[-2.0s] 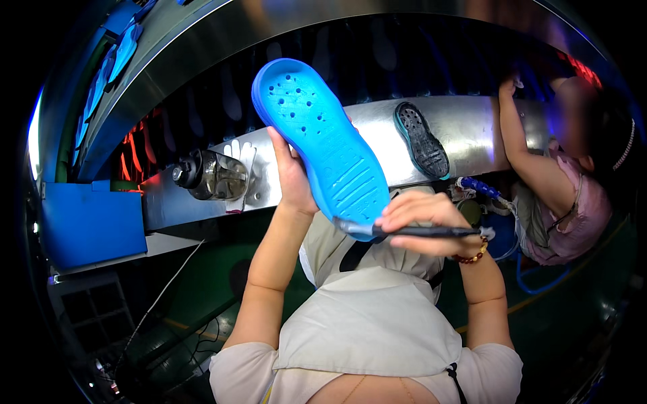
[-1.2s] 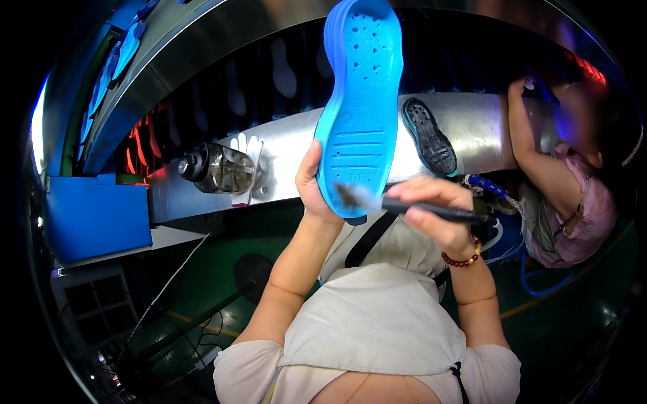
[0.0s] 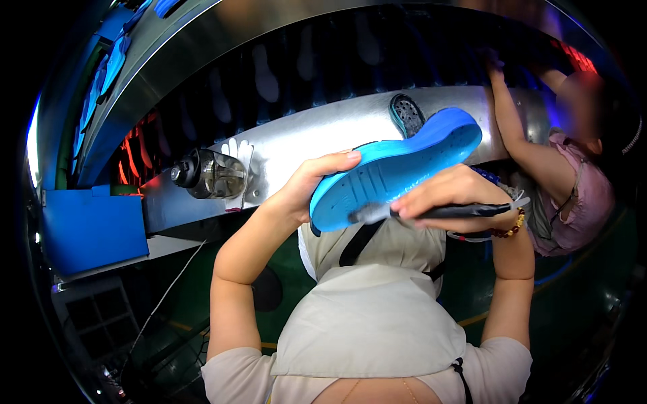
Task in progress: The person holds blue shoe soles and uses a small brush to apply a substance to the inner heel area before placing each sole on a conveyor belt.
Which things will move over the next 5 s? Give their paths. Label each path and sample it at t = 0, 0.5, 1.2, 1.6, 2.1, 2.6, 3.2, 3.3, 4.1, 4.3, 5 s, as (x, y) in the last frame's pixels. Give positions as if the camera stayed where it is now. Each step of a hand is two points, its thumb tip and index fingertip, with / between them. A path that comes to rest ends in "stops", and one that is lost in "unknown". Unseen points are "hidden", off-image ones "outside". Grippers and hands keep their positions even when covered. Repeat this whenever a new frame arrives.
black-handled glue brush: (430, 212) (436, 226) (446, 153) (437, 180) (434, 169) (441, 175) (461, 173) (460, 176) (387, 175) (411, 214) (429, 227)
blue shoe sole: (394, 170) (381, 198) (379, 165) (284, 76) (127, 35) (132, 32) stops
blue shoe sole: hidden hidden outside outside outside outside (263, 50) (271, 76) (356, 155) (346, 158) (372, 181)
left hand: (360, 153)/(382, 157) (357, 184)/(367, 182) (339, 154)/(372, 155) (212, 115)/(265, 86) (146, 4)/(141, 16) outside (225, 125)/(262, 86) (230, 141)/(274, 98) (315, 146)/(362, 133) (298, 149)/(357, 140) (313, 165)/(380, 152)
right hand: (419, 233)/(406, 224) (430, 232)/(417, 224) (440, 153)/(430, 146) (447, 179)/(433, 171) (442, 164)/(431, 160) (441, 165)/(432, 161) (458, 184)/(457, 162) (461, 186)/(460, 164) (375, 173)/(373, 160) (401, 221)/(394, 213) (417, 241)/(410, 230)

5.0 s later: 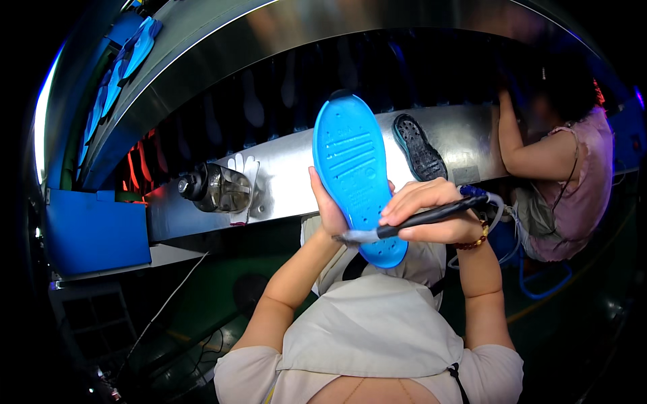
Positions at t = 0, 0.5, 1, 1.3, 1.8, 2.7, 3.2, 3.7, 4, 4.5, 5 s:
black-handled glue brush: (414, 220) (415, 199) (424, 203) (412, 183) (436, 215) (452, 208) (428, 211) (436, 235) (433, 221) (444, 200) (428, 194)
blue shoe sole: (358, 180) (335, 146) (316, 126) (364, 108) (406, 154) (378, 176) (381, 191) (374, 187) (358, 164) (346, 145) (387, 105)
left hand: (302, 169)/(367, 155) (277, 155)/(352, 127) (254, 137)/(330, 105) (310, 146)/(364, 127) (352, 156)/(384, 157) (316, 163)/(349, 166) (330, 156)/(384, 153) (309, 154)/(369, 140) (288, 144)/(342, 120) (269, 121)/(327, 98) (344, 135)/(383, 124)
right hand: (404, 236)/(394, 223) (407, 211)/(401, 197) (426, 214)/(417, 200) (413, 189)/(405, 172) (427, 233)/(413, 221) (444, 225)/(436, 209) (413, 213)/(410, 204) (414, 240)/(409, 230) (422, 228)/(415, 215) (446, 212)/(440, 199) (428, 201)/(421, 185)

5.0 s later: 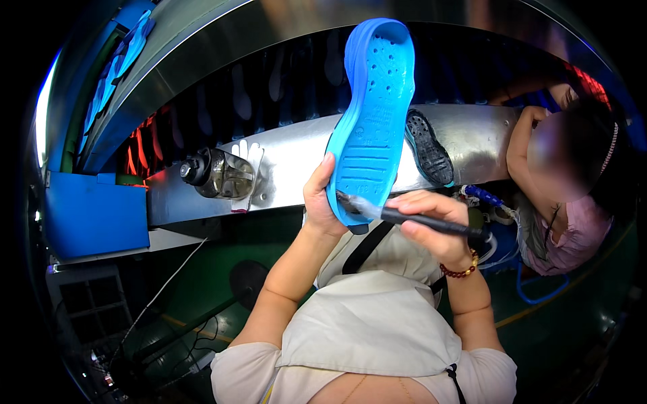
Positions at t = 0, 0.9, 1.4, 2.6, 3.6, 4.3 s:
black-handled glue brush: (406, 218) (416, 213) (422, 245) (426, 216) (453, 178) (457, 178)
blue shoe sole: (372, 123) (376, 118) (413, 182) (396, 174) (161, 6) (177, 6)
left hand: (326, 149)/(370, 136) (320, 137)/(363, 125) (375, 165)/(398, 168) (361, 160)/(381, 164) (142, 44)/(176, 14) outside
right hand: (405, 225)/(400, 209) (409, 223)/(404, 207) (414, 255)/(405, 247) (423, 224)/(409, 211) (469, 176)/(457, 172) (458, 181)/(457, 166)

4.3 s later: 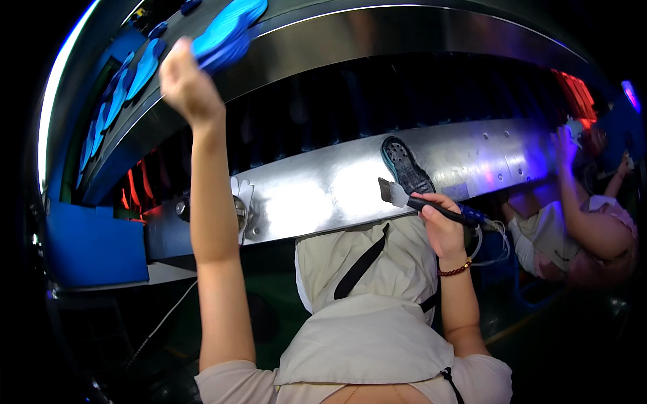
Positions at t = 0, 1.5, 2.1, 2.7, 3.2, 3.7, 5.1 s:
black-handled glue brush: (425, 206) (401, 241) (402, 232) (403, 247) (403, 231) (409, 245) (414, 215)
blue shoe sole: (226, 34) (339, 206) (350, 202) (315, 180) (314, 176) (379, 174) (349, 201)
left hand: (180, 41)/(188, 39) (296, 190)/(352, 184) (295, 188)/(363, 177) (259, 180)/(325, 155) (257, 173)/(323, 146) (321, 190)/(357, 174) (309, 168)/(362, 163)
right hand: (426, 209)/(424, 194) (387, 248)/(379, 239) (393, 242)/(385, 230) (396, 259)/(389, 247) (405, 237)/(397, 226) (414, 256)/(405, 242) (407, 222)/(401, 208)

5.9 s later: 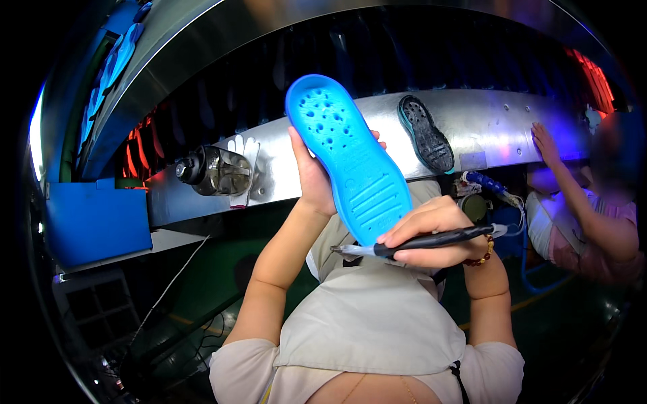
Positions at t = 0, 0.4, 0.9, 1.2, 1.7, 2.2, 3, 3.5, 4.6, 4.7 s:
black-handled glue brush: (412, 243) (427, 225) (420, 198) (411, 190) (416, 200) (420, 204) (446, 230) (453, 198) (456, 159) (455, 159)
blue shoe sole: (350, 162) (335, 154) (325, 134) (371, 111) (374, 104) (384, 101) (414, 189) (402, 170) outside outside
left hand: (288, 128)/(361, 114) (266, 126)/(342, 104) (253, 109)/(326, 79) (316, 137)/(374, 116) (313, 130)/(366, 114) (316, 121)/(371, 110) (393, 168)/(400, 175) (373, 155)/(390, 160) outside outside
right hand: (401, 258)/(394, 244) (419, 241)/(412, 227) (423, 205)/(413, 191) (416, 195)/(410, 179) (422, 210)/(416, 193) (420, 210)/(412, 194) (439, 236)/(427, 232) (445, 209)/(435, 197) (465, 158)/(458, 151) (464, 158)/(457, 151)

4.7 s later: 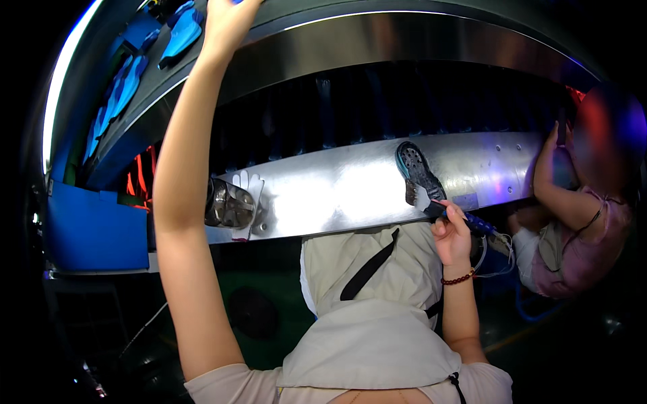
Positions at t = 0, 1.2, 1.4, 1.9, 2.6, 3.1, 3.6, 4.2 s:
black-handled glue brush: (443, 210) (451, 217) (432, 211) (392, 199) (408, 237) (417, 224) (418, 255) (417, 216)
blue shoe sole: (239, 2) (276, 107) (352, 204) (376, 210) (366, 209) (351, 187) (328, 171) (370, 142)
left hand: outside (244, 170)/(289, 138) (325, 194)/(365, 189) (335, 195)/(373, 186) (322, 188)/(372, 179) (296, 182)/(366, 166) (268, 168)/(336, 141) (318, 172)/(368, 158)
right hand: (451, 209)/(445, 202) (452, 223)/(449, 205) (434, 214)/(428, 199) (378, 196)/(377, 184) (396, 245)/(387, 232) (406, 242)/(399, 226) (415, 262)/(407, 248) (422, 224)/(415, 210)

